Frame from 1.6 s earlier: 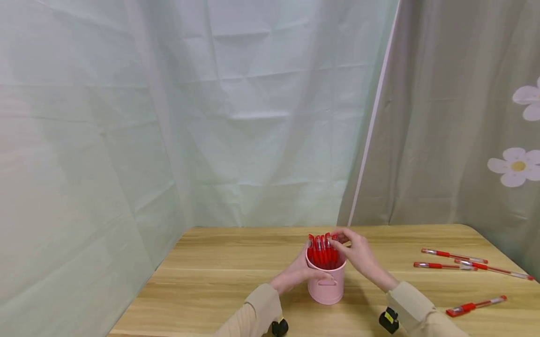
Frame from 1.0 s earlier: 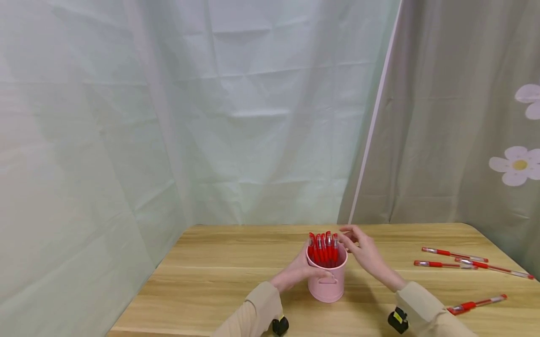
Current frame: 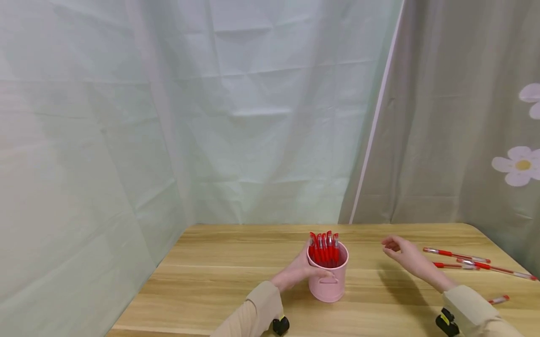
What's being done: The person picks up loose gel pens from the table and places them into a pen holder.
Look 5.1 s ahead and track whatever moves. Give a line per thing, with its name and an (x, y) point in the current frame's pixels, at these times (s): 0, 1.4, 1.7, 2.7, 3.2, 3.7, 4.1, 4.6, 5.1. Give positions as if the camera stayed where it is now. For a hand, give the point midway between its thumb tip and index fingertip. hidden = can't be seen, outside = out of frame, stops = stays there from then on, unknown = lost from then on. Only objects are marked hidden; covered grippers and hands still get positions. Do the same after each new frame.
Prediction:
red gel pen: (448, 266) (448, 266) (447, 266) (443, 268) (438, 262) (435, 260) (422, 256) (408, 251) (393, 244)

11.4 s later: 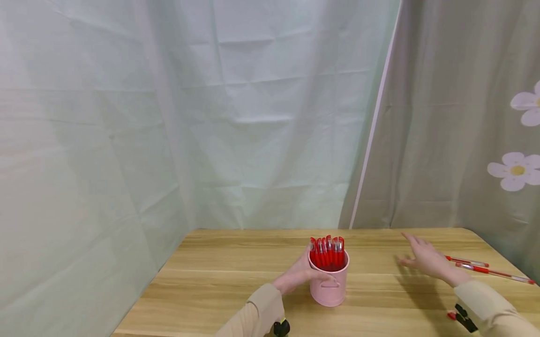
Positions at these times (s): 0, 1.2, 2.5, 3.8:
red gel pen: (456, 259) (456, 259) (451, 258) (408, 243)
right hand: (393, 249) (420, 252) (422, 261) (376, 239)

